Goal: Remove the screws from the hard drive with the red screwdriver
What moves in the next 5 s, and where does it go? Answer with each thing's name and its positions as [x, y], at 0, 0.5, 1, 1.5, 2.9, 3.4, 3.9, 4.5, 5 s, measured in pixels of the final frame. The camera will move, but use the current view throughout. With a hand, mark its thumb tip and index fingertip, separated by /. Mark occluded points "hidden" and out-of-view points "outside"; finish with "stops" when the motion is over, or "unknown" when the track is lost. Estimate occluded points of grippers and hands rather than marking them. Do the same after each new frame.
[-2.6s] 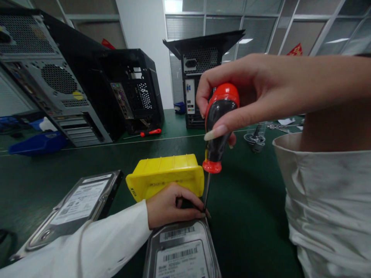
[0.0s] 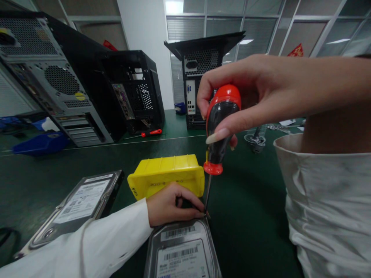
red and black screwdriver: [217, 147] [216, 148] [212, 149] [218, 148] hidden [220, 153] [219, 155] [187, 160] [181, 168]
right hand: [218, 138]/[203, 121] [215, 139]/[204, 121] [207, 142]/[200, 121] [220, 137]/[205, 123] unknown

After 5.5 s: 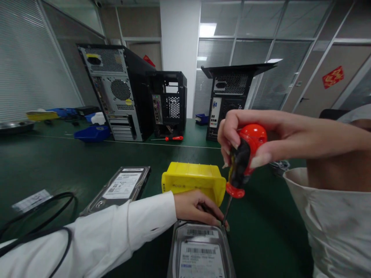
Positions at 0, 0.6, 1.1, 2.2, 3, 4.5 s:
red and black screwdriver: [239, 173] [251, 174] [246, 172] [247, 170] [243, 170] [239, 165]
right hand: [247, 163]/[233, 150] [268, 160]/[251, 143] [261, 157]/[244, 143] [251, 145]/[237, 146] [249, 153]/[235, 154] [226, 135]/[230, 144]

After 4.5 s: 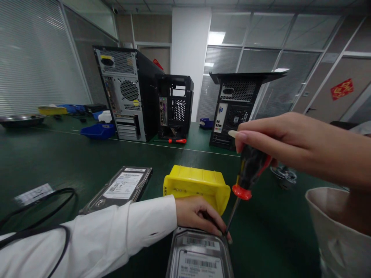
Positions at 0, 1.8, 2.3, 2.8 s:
red and black screwdriver: [248, 175] [244, 185] [247, 181] [250, 185]
right hand: [237, 142]/[239, 152] [246, 172]/[230, 154] [253, 156]/[239, 154] [248, 150]/[233, 146]

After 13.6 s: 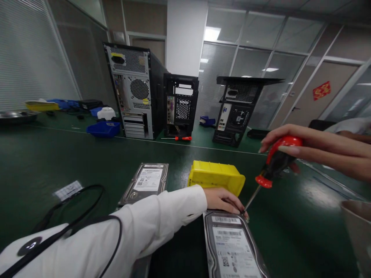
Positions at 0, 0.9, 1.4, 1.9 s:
red and black screwdriver: [272, 170] hidden hidden [279, 175]

